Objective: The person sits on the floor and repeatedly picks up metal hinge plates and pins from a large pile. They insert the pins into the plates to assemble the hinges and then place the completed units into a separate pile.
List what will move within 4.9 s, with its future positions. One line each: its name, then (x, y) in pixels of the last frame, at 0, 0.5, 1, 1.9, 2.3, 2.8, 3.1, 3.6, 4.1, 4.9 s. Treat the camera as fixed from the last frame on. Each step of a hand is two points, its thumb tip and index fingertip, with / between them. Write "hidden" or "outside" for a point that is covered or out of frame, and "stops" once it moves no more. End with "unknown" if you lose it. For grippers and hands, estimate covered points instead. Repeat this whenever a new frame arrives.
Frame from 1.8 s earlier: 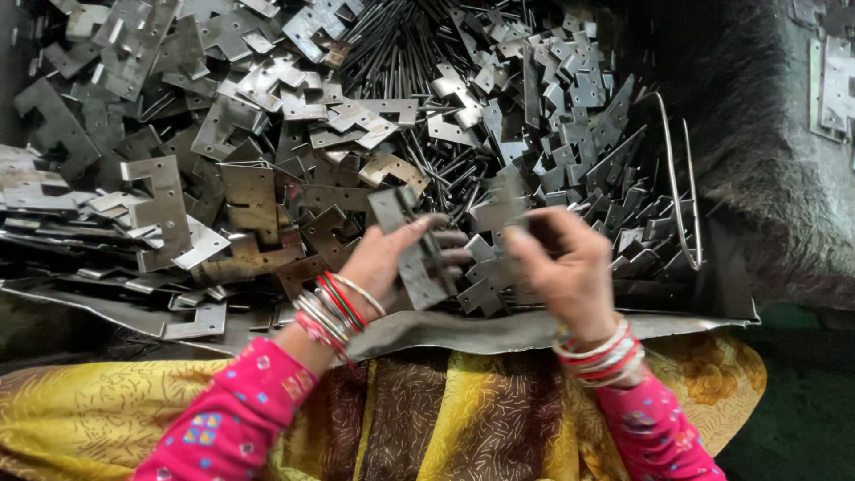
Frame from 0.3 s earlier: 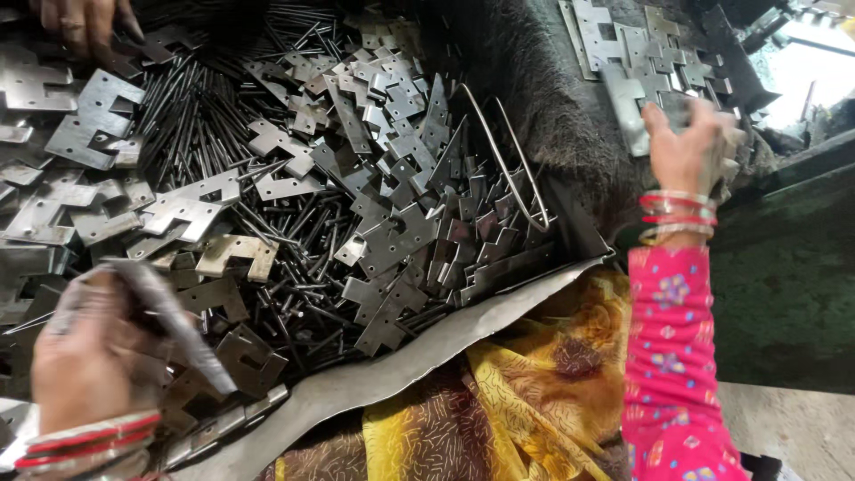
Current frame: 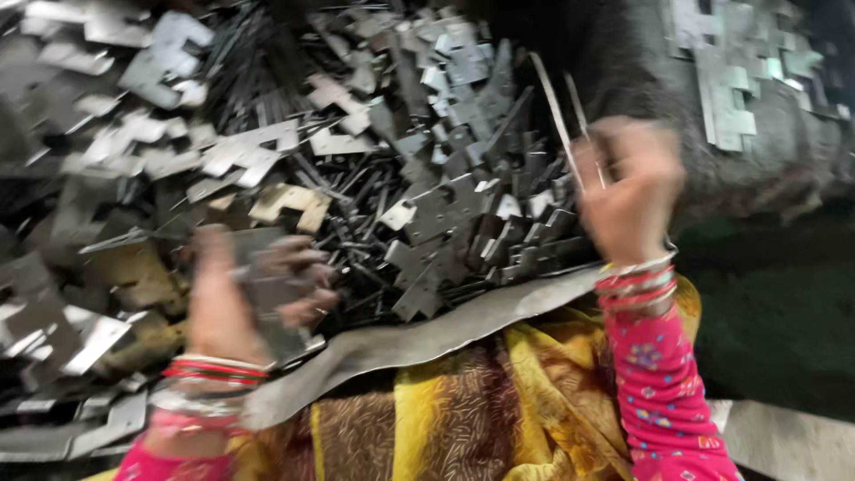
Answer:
steel hinge plate: (274, 294) (300, 269) (361, 298) (306, 304) (368, 275) (509, 129) (660, 33) hidden hidden hidden
notched steel hinge plate: hidden (430, 273) (479, 240) (336, 302) (391, 262) (542, 112) (695, 22) hidden hidden hidden
steel hinge pin: hidden hidden hidden (323, 282) (394, 255) hidden hidden hidden hidden hidden
steel hinge plate: hidden hidden hidden hidden hidden (255, 239) (230, 219) (327, 266) (217, 229) (189, 267)
notched steel hinge plate: hidden hidden hidden hidden hidden hidden hidden hidden (407, 262) (420, 228)
steel hinge pin: hidden hidden hidden hidden hidden hidden hidden hidden (253, 222) (276, 273)
left hand: (217, 231)/(301, 241) (318, 283)/(301, 281) (365, 317)/(353, 305) (293, 264)/(330, 253) (259, 250)/(257, 227) (257, 267)/(238, 230) (231, 225)/(212, 210) (303, 278)/(292, 221) (287, 260)/(284, 240) (214, 229)/(245, 214)
right hand: (578, 153)/(594, 138) (419, 327)/(395, 296) (488, 226)/(490, 220) (375, 329)/(374, 281) (402, 284)/(393, 265) (552, 154)/(558, 140) (685, 27)/(697, 18) (450, 245)/(444, 214) (447, 250)/(438, 224) (458, 221)/(447, 215)

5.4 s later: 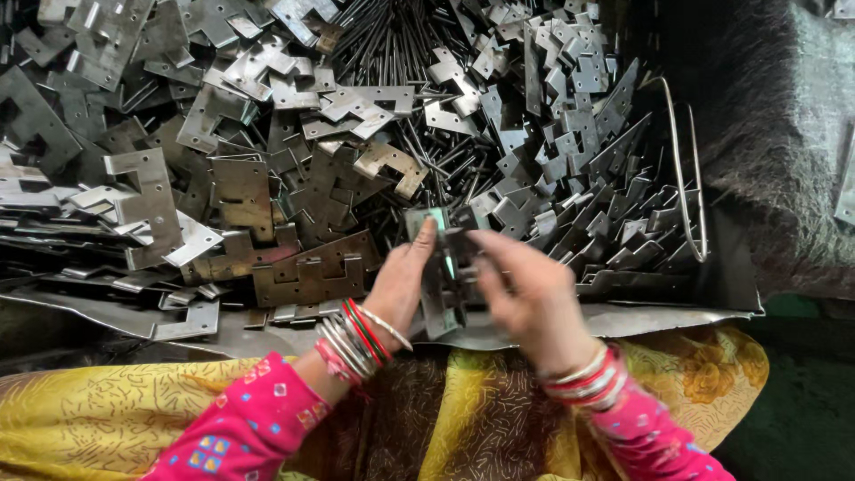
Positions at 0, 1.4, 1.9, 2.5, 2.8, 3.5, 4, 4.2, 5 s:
steel hinge plate: (430, 271) (582, 147) (699, 114) (848, 71) (848, 71) (848, 71) hidden hidden hidden
notched steel hinge plate: (458, 261) (607, 143) (730, 114) outside hidden hidden hidden hidden hidden
steel hinge plate: hidden (336, 189) (358, 156) (375, 202) (411, 223) (398, 252) (419, 264) (446, 250) (846, 77)
notched steel hinge plate: hidden hidden hidden (512, 225) (485, 223) (505, 238) (450, 256) (471, 239) outside
steel hinge pin: hidden hidden hidden hidden hidden (418, 254) (445, 250) hidden hidden
left hand: (429, 216)/(462, 252) (354, 202)/(354, 180) (334, 206)/(355, 145) (401, 211)/(373, 210) (402, 249)/(387, 241) (417, 225)/(436, 218) (416, 227)/(452, 228) (404, 189)/(419, 207) (338, 133)/(323, 136)
right hand: (482, 266)/(478, 232) (593, 201)/(605, 182) outside (525, 248)/(503, 217) (509, 250)/(505, 215) (513, 232)/(517, 210) (467, 286)/(461, 256) (476, 269)/(467, 249) outside

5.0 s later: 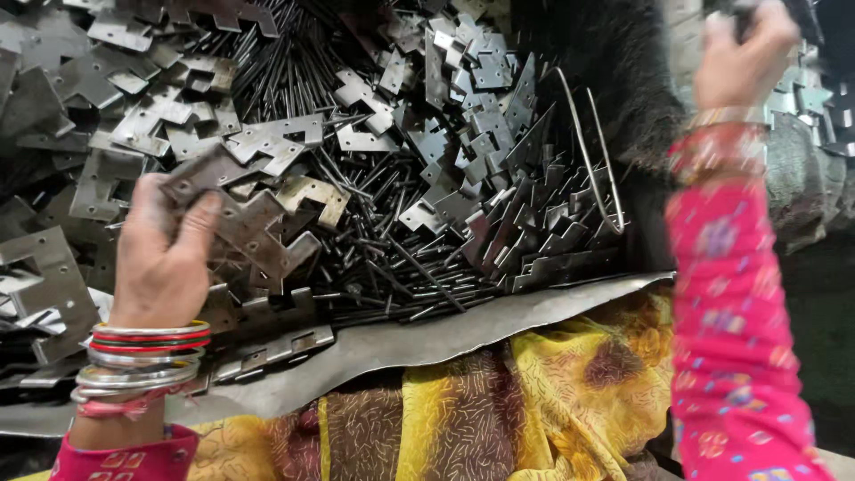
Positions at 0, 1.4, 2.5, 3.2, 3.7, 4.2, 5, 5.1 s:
steel hinge plate: (234, 207) (422, 296) (365, 271) (421, 222) (517, 132) (707, 31) hidden hidden
notched steel hinge plate: hidden (488, 193) (396, 259) (450, 219) (551, 118) hidden hidden hidden
steel hinge pin: hidden hidden (388, 258) (455, 219) hidden hidden hidden hidden
brass-tinted hinge plate: (314, 196) (314, 196) (314, 196) (328, 188) (317, 192) (302, 242) (341, 219) (334, 211)
left hand: (217, 188)/(204, 193) (421, 304)/(421, 296) (364, 231)/(391, 228) (319, 218)/(323, 178) (308, 195)/(308, 176) (296, 209)/(287, 196) (324, 232)/(333, 215) (315, 225)/(320, 205)
right hand: (716, 24)/(736, 7) (471, 196)/(489, 179) (426, 262)/(423, 237) (446, 233)/(438, 218) (557, 155)/(559, 143) (724, 11)/outside (464, 203)/(450, 193) (457, 209)/(445, 197)

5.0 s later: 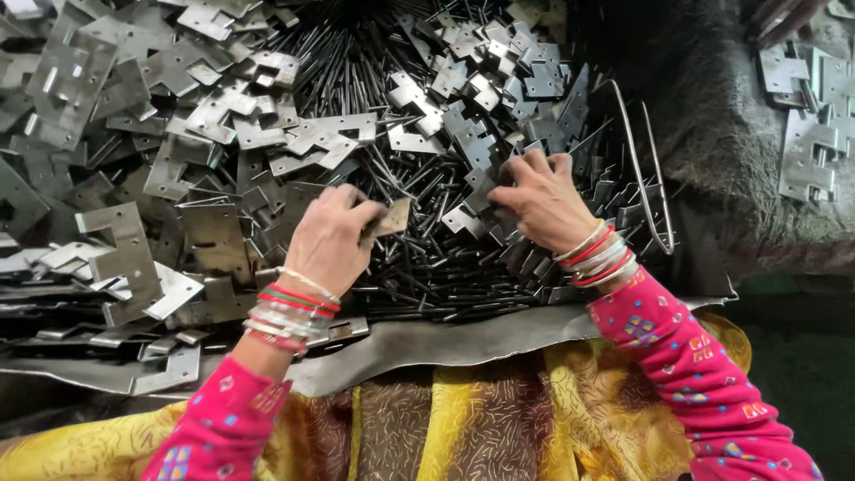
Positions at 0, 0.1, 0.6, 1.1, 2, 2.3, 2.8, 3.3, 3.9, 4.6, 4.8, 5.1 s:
brass-tinted hinge plate: (387, 216) (380, 209) (335, 192) (362, 242) (480, 158) (726, 66) (751, 57) stops
notched steel hinge plate: (505, 194) (504, 195) (465, 216) (458, 200) (508, 159) (764, 55) (768, 66) stops
steel hinge plate: hidden hidden hidden hidden (307, 199) (299, 203) (384, 228) (346, 147) (365, 209) (369, 198) (249, 166) (343, 226)
notched steel hinge plate: hidden hidden hidden hidden hidden hidden hidden (474, 200) (478, 183) (479, 194) (474, 184) (451, 193)
steel hinge pin: hidden hidden hidden hidden hidden hidden hidden hidden hidden hidden (339, 188) (370, 231)
left hand: (370, 228)/(380, 212) (362, 220)/(368, 202) (343, 217)/(320, 208) (363, 197)/(390, 209) (319, 224)/(276, 213) (305, 226)/(273, 208) (388, 248)/(365, 226) (290, 194)/(315, 139) (375, 231)/(360, 209) (370, 220)/(360, 199) (284, 152)/(296, 151) (361, 194)/(382, 193)
right hand: (506, 212)/(493, 200) (498, 216)/(488, 204) (479, 216)/(483, 199) (465, 200)/(470, 193) (510, 185)/(517, 163) (763, 51)/(770, 46) (615, 141)/(632, 126) (476, 210)/(504, 205) (485, 194)/(496, 191) (487, 212)/(505, 193) (480, 205)/(495, 189) (457, 195)/(459, 179)

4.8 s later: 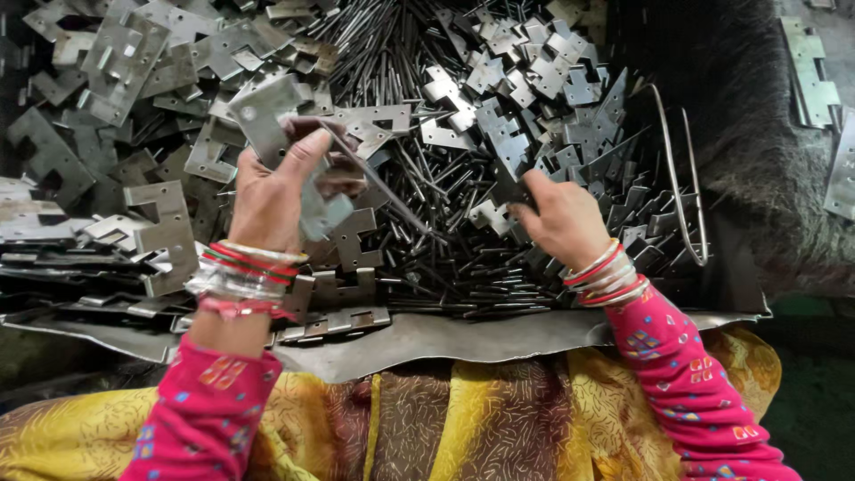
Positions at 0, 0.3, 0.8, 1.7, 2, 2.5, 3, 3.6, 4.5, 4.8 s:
steel hinge plate: (294, 154) (378, 217) (415, 238) outside outside outside outside hidden hidden hidden
notched steel hinge plate: (510, 184) (492, 193) (438, 233) outside outside outside outside hidden hidden hidden
steel hinge pin: (378, 180) (403, 225) (443, 240) hidden hidden hidden hidden hidden hidden hidden
steel hinge plate: hidden hidden hidden (353, 184) (360, 191) (289, 160) (431, 226) (348, 180) (420, 233) (446, 241)
notched steel hinge plate: hidden hidden hidden hidden hidden hidden (515, 202) (546, 197) (450, 228) (470, 232)
steel hinge pin: hidden hidden hidden hidden hidden hidden hidden (370, 164) (441, 215) (470, 223)
left hand: (329, 141)/(340, 141) (397, 187)/(417, 188) (413, 197)/(441, 200) (351, 213)/(328, 179) (369, 222)/(344, 183) (248, 97)/(270, 85) (414, 223)/(423, 213) (350, 142)/(369, 153) (421, 190)/(449, 195) (427, 198)/(407, 217)
right hand: (512, 207)/(529, 191) (492, 195)/(495, 179) (455, 257)/(451, 227) outside outside (549, 196)/(563, 174) (513, 223)/(510, 206) (533, 190)/(550, 187) (474, 251)/(481, 230) (478, 256)/(470, 237)

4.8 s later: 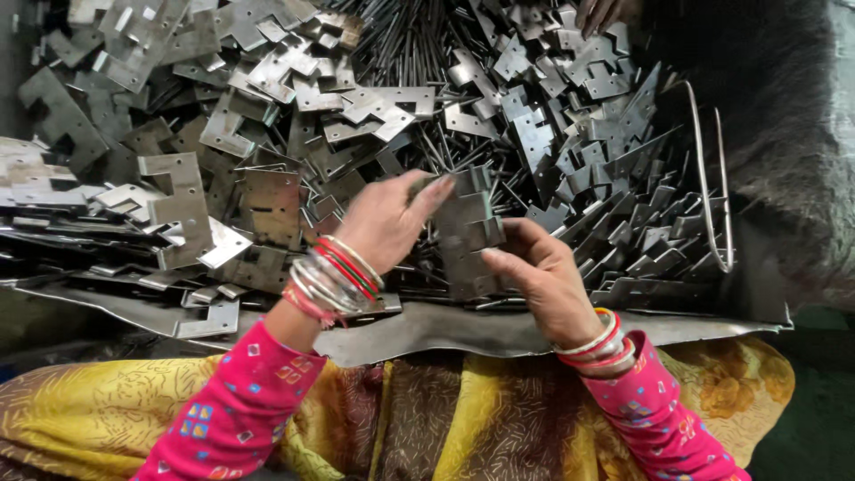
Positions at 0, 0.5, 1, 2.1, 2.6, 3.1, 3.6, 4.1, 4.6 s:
steel hinge plate: (462, 238) (522, 196) (851, 63) hidden hidden hidden hidden hidden hidden
notched steel hinge plate: (488, 230) (555, 203) outside hidden hidden hidden hidden hidden hidden
steel hinge plate: hidden (389, 239) (235, 135) (457, 220) (332, 182) (396, 202) (411, 206) hidden hidden
notched steel hinge plate: hidden hidden hidden (544, 217) (523, 197) (478, 194) (445, 213) hidden hidden
steel hinge pin: hidden hidden hidden hidden (381, 193) (427, 215) hidden hidden hidden
left hand: (447, 192)/(424, 210) (385, 247)/(382, 229) (186, 70)/(217, 74) (432, 235)/(436, 224) (356, 125)/(365, 129) (403, 164)/(427, 171) (414, 160)/(443, 166) (324, 165)/(312, 154) (337, 104)/(279, 10)
right hand: (494, 255)/(487, 235) (554, 219)/(552, 198) outside (532, 234)/(542, 207) (512, 208)/(514, 189) (492, 188)/(497, 169) (442, 235)/(441, 209) (404, 228)/(398, 202) (358, 237)/(350, 214)

